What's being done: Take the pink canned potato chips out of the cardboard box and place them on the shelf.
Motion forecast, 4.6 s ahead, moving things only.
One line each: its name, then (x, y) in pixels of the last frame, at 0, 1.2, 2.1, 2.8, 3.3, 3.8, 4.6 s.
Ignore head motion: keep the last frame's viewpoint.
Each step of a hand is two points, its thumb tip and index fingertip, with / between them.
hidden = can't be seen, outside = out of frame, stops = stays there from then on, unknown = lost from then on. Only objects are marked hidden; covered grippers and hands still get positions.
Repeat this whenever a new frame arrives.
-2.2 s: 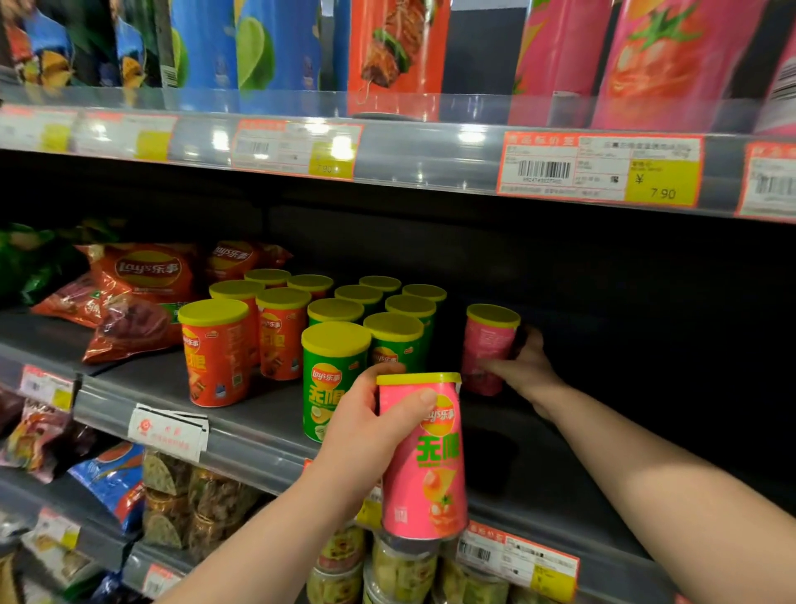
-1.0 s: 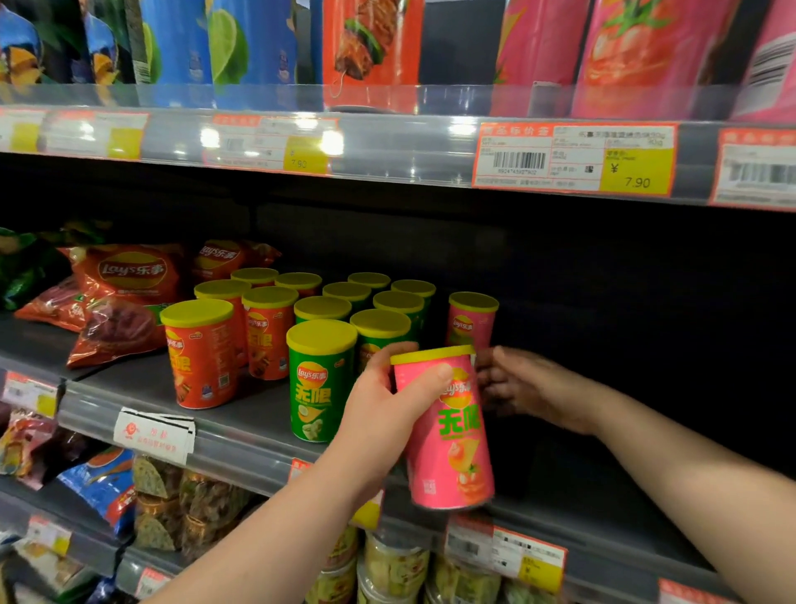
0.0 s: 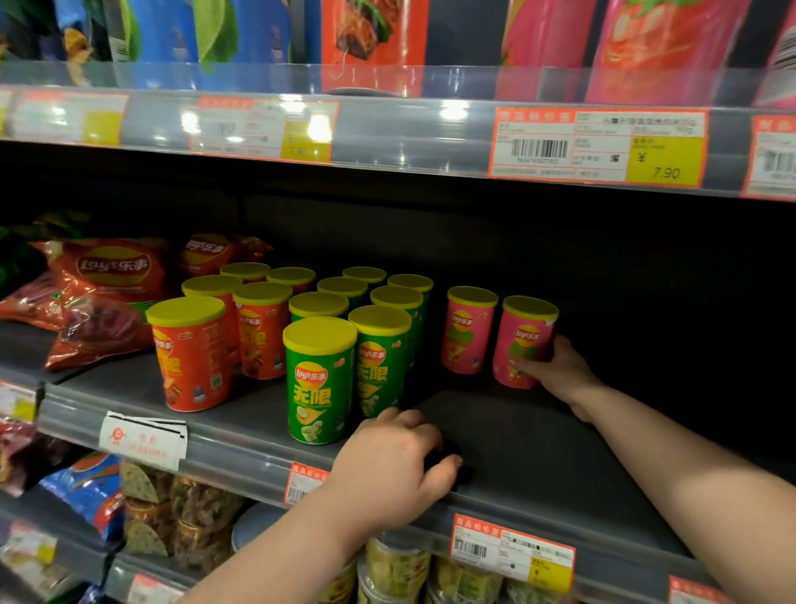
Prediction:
left hand: (462, 458)/(432, 455) (455, 477)/(444, 466) outside outside outside outside outside
right hand: (506, 360)/(534, 335) (487, 466)/(498, 466) outside outside outside outside outside

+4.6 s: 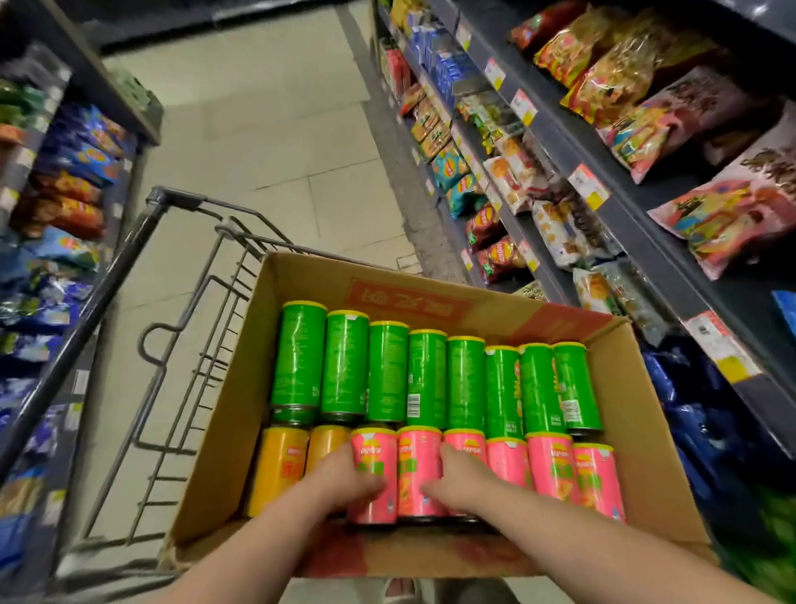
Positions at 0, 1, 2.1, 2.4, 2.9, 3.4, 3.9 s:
pink Lay's chip can: (419, 471) (431, 457) outside hidden hidden hidden hidden
pink Lay's chip can: (373, 475) (379, 456) outside outside hidden hidden hidden
left hand: (384, 479)/(358, 448) (394, 464)/(373, 447) outside outside unknown
right hand: (422, 482)/(433, 455) (416, 465)/(440, 440) outside outside unknown

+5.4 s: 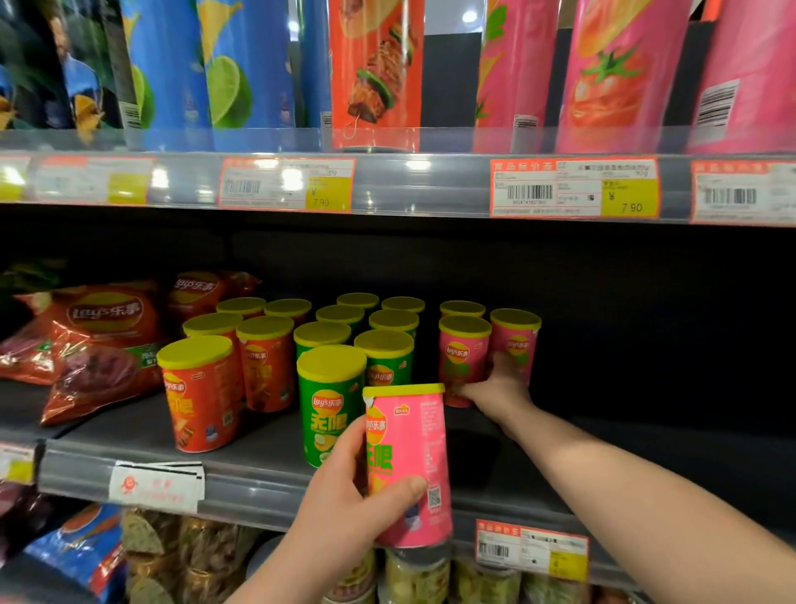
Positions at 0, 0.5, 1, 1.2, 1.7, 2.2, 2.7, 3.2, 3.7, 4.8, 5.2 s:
pink Lay's chip can: (408, 465) (409, 467) (444, 430) (481, 410) (521, 382) (516, 366) stops
left hand: (429, 494)/(399, 416) (428, 493)/(396, 420) (477, 459)/(426, 386) (511, 445)/(458, 354) (488, 469)/(468, 440) (489, 467)/(463, 453) (490, 467)/(467, 449) (488, 471)/(464, 482) (457, 555)/(453, 523) outside outside
right hand: (446, 388)/(473, 362) (445, 386)/(470, 359) (472, 369)/(465, 380) (468, 422)/(470, 384) (510, 397)/(531, 360) (506, 391)/(528, 358) (508, 391)/(527, 367) (512, 435)/(524, 414) (508, 507)/(511, 480) outside outside

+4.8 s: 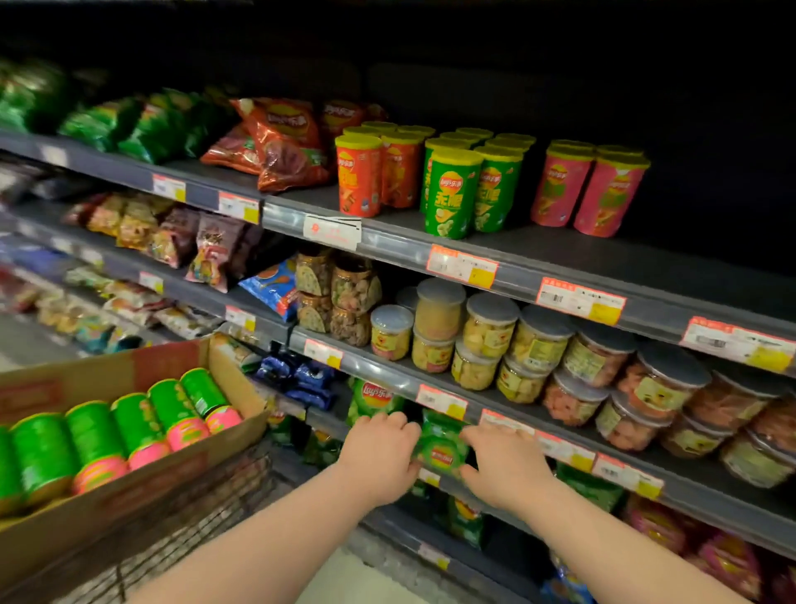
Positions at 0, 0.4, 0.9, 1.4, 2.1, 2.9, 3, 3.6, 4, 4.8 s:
pink Lay's chip can: (149, 455) (149, 455) (149, 455) (149, 455) (149, 455) (140, 478) (139, 480) (133, 470) (102, 443) (99, 446)
pink Lay's chip can: (101, 475) (101, 475) (101, 475) (101, 475) (101, 475) (87, 495) (86, 496) (78, 490) (32, 463) (48, 460)
left hand: (418, 457)/(412, 427) (330, 509)/(318, 486) (157, 518)/(152, 497) (18, 517)/(22, 498) (31, 503)/(26, 496) (106, 500)/(86, 512) (108, 497)/(87, 513) (103, 487)/(70, 506) (54, 457)/(37, 473) (61, 468)/(45, 453)
right hand: (459, 458)/(461, 437) (378, 505)/(384, 480) (220, 497)/(231, 473) (88, 506)/(111, 484) (136, 459)/(145, 453) (140, 478)/(160, 465) (133, 484)/(157, 469) (112, 486)/(150, 469) (86, 456)/(116, 443) (87, 464)/(127, 433)

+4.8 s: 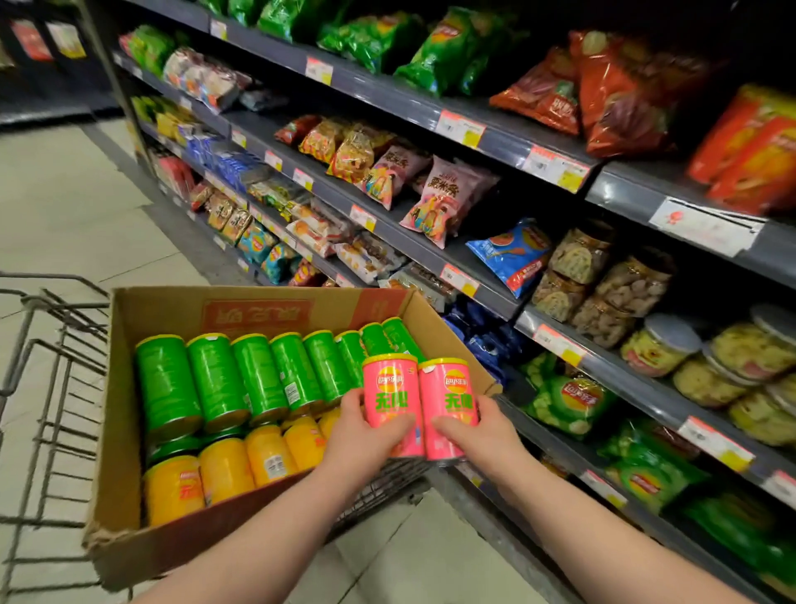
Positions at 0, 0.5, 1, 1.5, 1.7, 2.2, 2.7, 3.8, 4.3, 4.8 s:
pink Lay's chip can: (448, 408) (650, 513) outside outside outside outside outside outside stops
pink Lay's chip can: (393, 405) (588, 497) outside outside outside outside outside outside outside outside
left hand: (414, 419)/(376, 392) (635, 523)/(562, 465) outside outside outside outside outside outside outside outside
right hand: (435, 422)/(454, 397) (630, 524)/(654, 497) outside outside outside outside outside outside outside outside

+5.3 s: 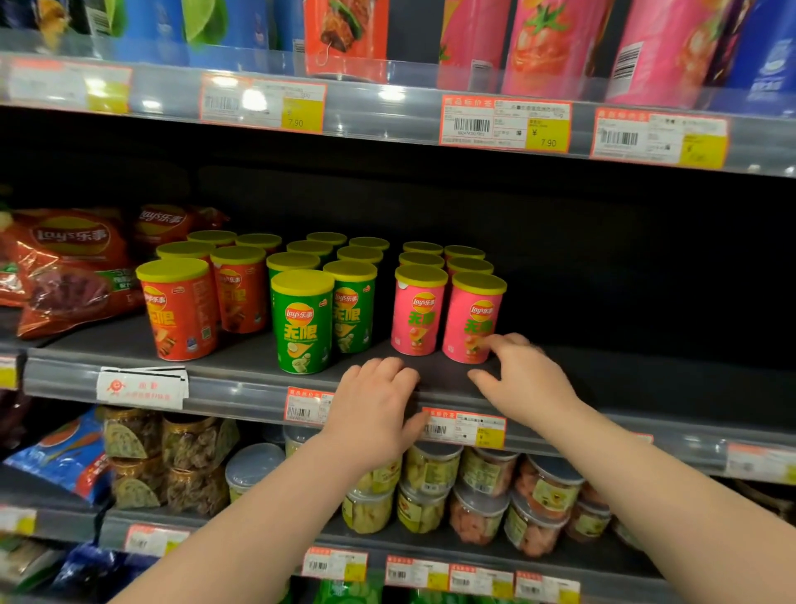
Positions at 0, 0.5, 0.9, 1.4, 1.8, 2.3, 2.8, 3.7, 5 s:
left hand: (429, 409)/(415, 377) (387, 490)/(364, 474) (313, 583)/(291, 557) outside outside outside outside outside outside
right hand: (467, 366)/(476, 336) (410, 495)/(409, 472) (336, 572)/(328, 538) outside outside outside outside outside outside

